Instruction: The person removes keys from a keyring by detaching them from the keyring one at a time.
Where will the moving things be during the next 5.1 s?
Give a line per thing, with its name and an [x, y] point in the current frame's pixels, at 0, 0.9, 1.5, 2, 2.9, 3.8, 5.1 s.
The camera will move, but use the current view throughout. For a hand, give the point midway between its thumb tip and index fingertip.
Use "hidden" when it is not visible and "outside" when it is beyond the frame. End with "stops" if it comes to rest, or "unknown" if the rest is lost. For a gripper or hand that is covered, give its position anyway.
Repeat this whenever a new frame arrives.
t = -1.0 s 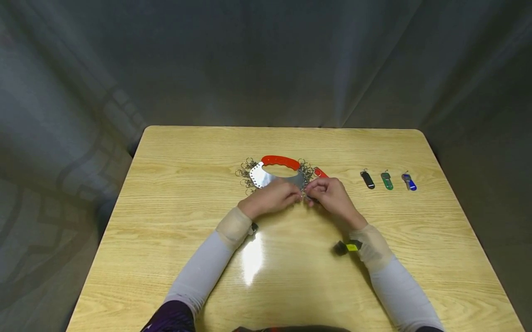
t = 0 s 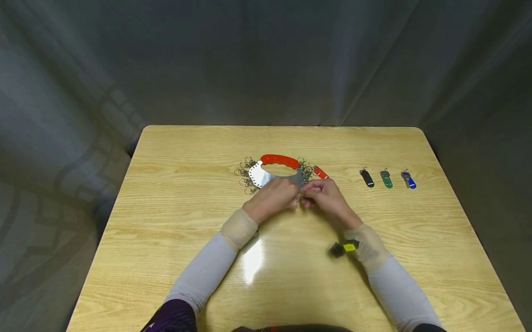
left hand: [293, 202] [296, 199] [304, 189] [305, 188] [305, 188] [304, 191] [303, 193]

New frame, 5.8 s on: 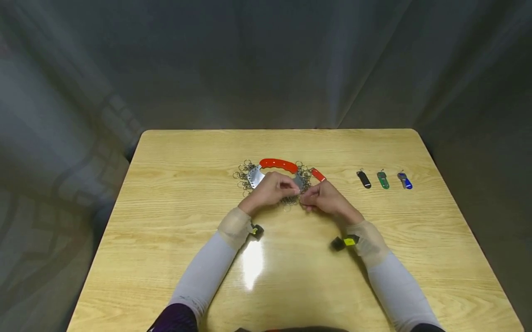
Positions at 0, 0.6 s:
right hand: [306, 201] [336, 184]

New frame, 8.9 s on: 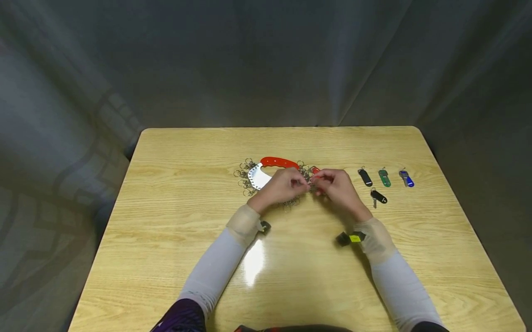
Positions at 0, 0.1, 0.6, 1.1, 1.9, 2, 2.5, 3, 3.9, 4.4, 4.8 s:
left hand: [312, 189] [312, 189] [310, 190] [312, 189] [312, 192] [312, 191] [311, 192] [306, 193] [303, 191] stops

